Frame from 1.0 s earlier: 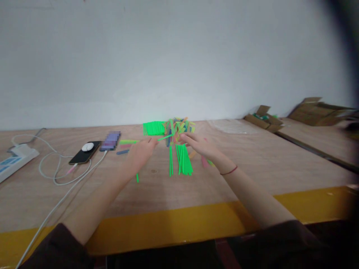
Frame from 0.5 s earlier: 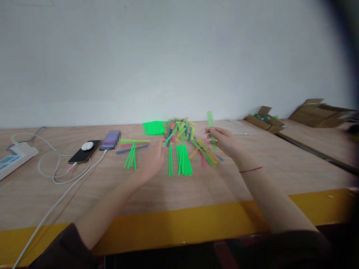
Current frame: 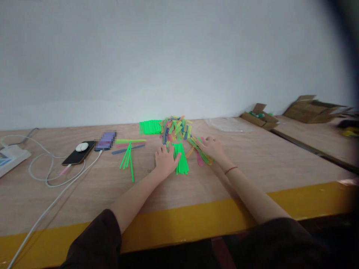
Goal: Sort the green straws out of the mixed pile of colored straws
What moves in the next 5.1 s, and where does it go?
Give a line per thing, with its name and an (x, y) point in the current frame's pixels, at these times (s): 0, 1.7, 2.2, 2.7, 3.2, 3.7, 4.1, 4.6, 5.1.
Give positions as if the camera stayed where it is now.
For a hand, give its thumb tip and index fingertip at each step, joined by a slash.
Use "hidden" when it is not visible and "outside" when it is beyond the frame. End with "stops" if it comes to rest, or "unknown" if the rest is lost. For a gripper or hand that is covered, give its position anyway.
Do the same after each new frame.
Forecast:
yellow propeller blade: (131, 140) (133, 141) (131, 142) (154, 137) (215, 134) (205, 154) hidden hidden hidden
green straw: (126, 155) (126, 155) (128, 157) (135, 141) (162, 151) hidden hidden hidden hidden
green propeller blade: hidden hidden hidden hidden (132, 143) (132, 143) (132, 141) (155, 139) (203, 128)
green straw: hidden hidden hidden hidden (124, 156) (124, 156) (128, 153) (140, 146) (168, 150)
left hand: (181, 154)/(173, 148) (131, 139)/(128, 143) (130, 146)/(128, 150) (138, 142)/(138, 142) (163, 151)/(167, 149) (168, 149)/(166, 148) (131, 148)/(127, 153) (143, 146)/(144, 147) (169, 151)/(175, 149)

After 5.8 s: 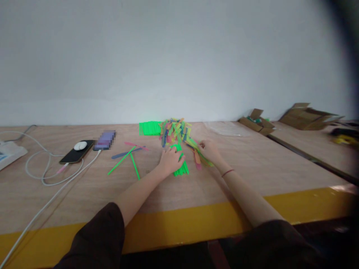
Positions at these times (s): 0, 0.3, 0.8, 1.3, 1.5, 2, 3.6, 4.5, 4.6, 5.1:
pink propeller blade: (136, 146) (135, 146) (166, 140) (207, 140) (202, 146) (205, 149) hidden hidden hidden hidden
green straw: (121, 161) (130, 156) (148, 147) (166, 143) (175, 151) hidden hidden hidden hidden hidden
blue propeller blade: (128, 152) (128, 152) (128, 152) (128, 152) (128, 152) (128, 152) hidden (204, 150) stops
green straw: (135, 167) (135, 167) (135, 167) (135, 167) (135, 167) (135, 167) (154, 150) (164, 160) stops
left hand: (184, 156)/(181, 154) (138, 149)/(134, 149) (151, 147)/(153, 146) (169, 149)/(170, 149) (181, 152)/(181, 152) (182, 179)/(177, 155) (154, 151)/(158, 147) (162, 160)/(161, 155) (154, 166)/(154, 158) (147, 172)/(149, 162)
right hand: (199, 145)/(198, 147) (197, 142)/(196, 142) (173, 137)/(170, 142) (205, 140)/(204, 140) (201, 145)/(200, 147) (186, 155)/(187, 155) unknown

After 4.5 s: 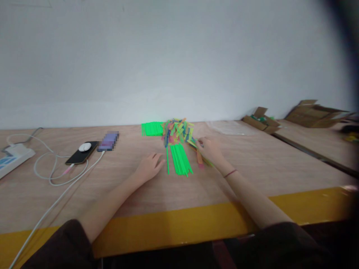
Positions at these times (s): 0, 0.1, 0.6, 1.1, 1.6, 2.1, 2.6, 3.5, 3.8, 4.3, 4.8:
green propeller blade: hidden hidden hidden hidden hidden hidden hidden hidden (203, 156) (200, 152) (181, 148)
green straw: (168, 161) (168, 161) (168, 161) (168, 161) (168, 161) (168, 161) (166, 157) (143, 148) (149, 155) (152, 160) (150, 162)
left hand: (164, 160)/(164, 155) (157, 166)/(156, 159) (151, 173)/(152, 163) stops
right hand: (195, 142)/(195, 146) (183, 152)/(182, 153) (156, 193)/(148, 183) (160, 189)/(151, 185) (160, 189)/(151, 186) (160, 188)/(154, 187) (164, 168)/(166, 169) (202, 147)/(204, 149) (202, 149)/(204, 151) (205, 148)/(206, 150) (182, 150)/(179, 153)

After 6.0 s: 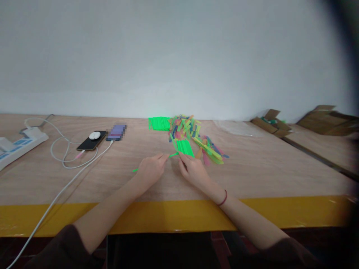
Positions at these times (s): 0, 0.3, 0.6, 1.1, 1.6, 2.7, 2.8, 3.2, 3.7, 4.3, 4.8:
green propeller blade: (181, 152) (157, 135) (137, 135) stops
green straw: (157, 161) (147, 146) (137, 148) stops
green straw: hidden hidden hidden hidden (180, 152) (167, 145) (168, 144) (160, 141) (172, 151) stops
left hand: (166, 160)/(170, 157) (151, 143)/(153, 145) (139, 141)/(137, 143) (135, 144)/(134, 145) (136, 145)/(134, 145) (157, 141)/(156, 142) (164, 141)/(166, 145) (158, 141)/(161, 141) (172, 154)/(177, 149) (171, 155)/(177, 150) (172, 154)/(176, 152)
right hand: (179, 160)/(174, 156) (173, 160)/(170, 150) (161, 180)/(158, 172) (162, 180)/(158, 172) (180, 161)/(182, 162) (175, 160)/(176, 164) (173, 160)/(173, 164) (207, 145)/(209, 147) (195, 147)/(192, 146) (188, 152)/(184, 151) (186, 151)/(182, 150)

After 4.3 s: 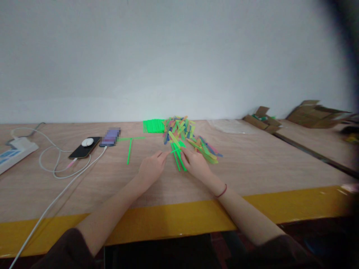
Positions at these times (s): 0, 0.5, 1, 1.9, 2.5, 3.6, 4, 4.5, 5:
yellow propeller blade: (178, 143) (176, 144) (150, 131) (150, 136) stops
green straw: (165, 155) (160, 155) (148, 143) (152, 149) stops
green straw: hidden hidden hidden hidden (174, 151) (160, 149) (164, 153) (164, 155) (161, 157)
green propeller blade: hidden hidden hidden hidden hidden (200, 143) (176, 142) (178, 146) (177, 148)
left hand: (165, 158)/(171, 152) (166, 157)/(171, 154) (149, 139)/(150, 141) (152, 145)/(152, 146) (156, 150)/(156, 149) (161, 151)/(164, 147) (166, 156)/(170, 152) (166, 157)/(169, 154) (166, 157)/(169, 154)
right hand: (182, 153)/(179, 153) (180, 153)/(176, 151) (166, 174)/(160, 166) (165, 175)/(161, 172) (175, 160)/(178, 161) (204, 143)/(205, 143) (183, 150)/(178, 148) (181, 153)/(177, 152) (180, 155)/(177, 154)

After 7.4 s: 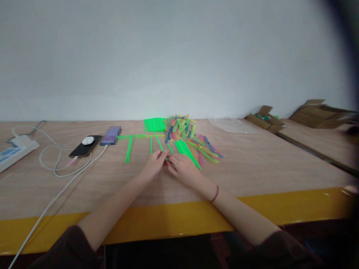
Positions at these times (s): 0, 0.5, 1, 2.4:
blue propeller blade: (211, 149) (210, 144) (179, 140) (151, 132)
green straw: (162, 149) (157, 147) (164, 154) (150, 142)
left hand: (167, 149)/(170, 154) (158, 147)/(160, 145) (167, 155)/(171, 151) (150, 139)/(150, 143)
right hand: (169, 162)/(169, 162) (211, 145)/(214, 149) (186, 148)/(181, 146) (177, 161)/(180, 163)

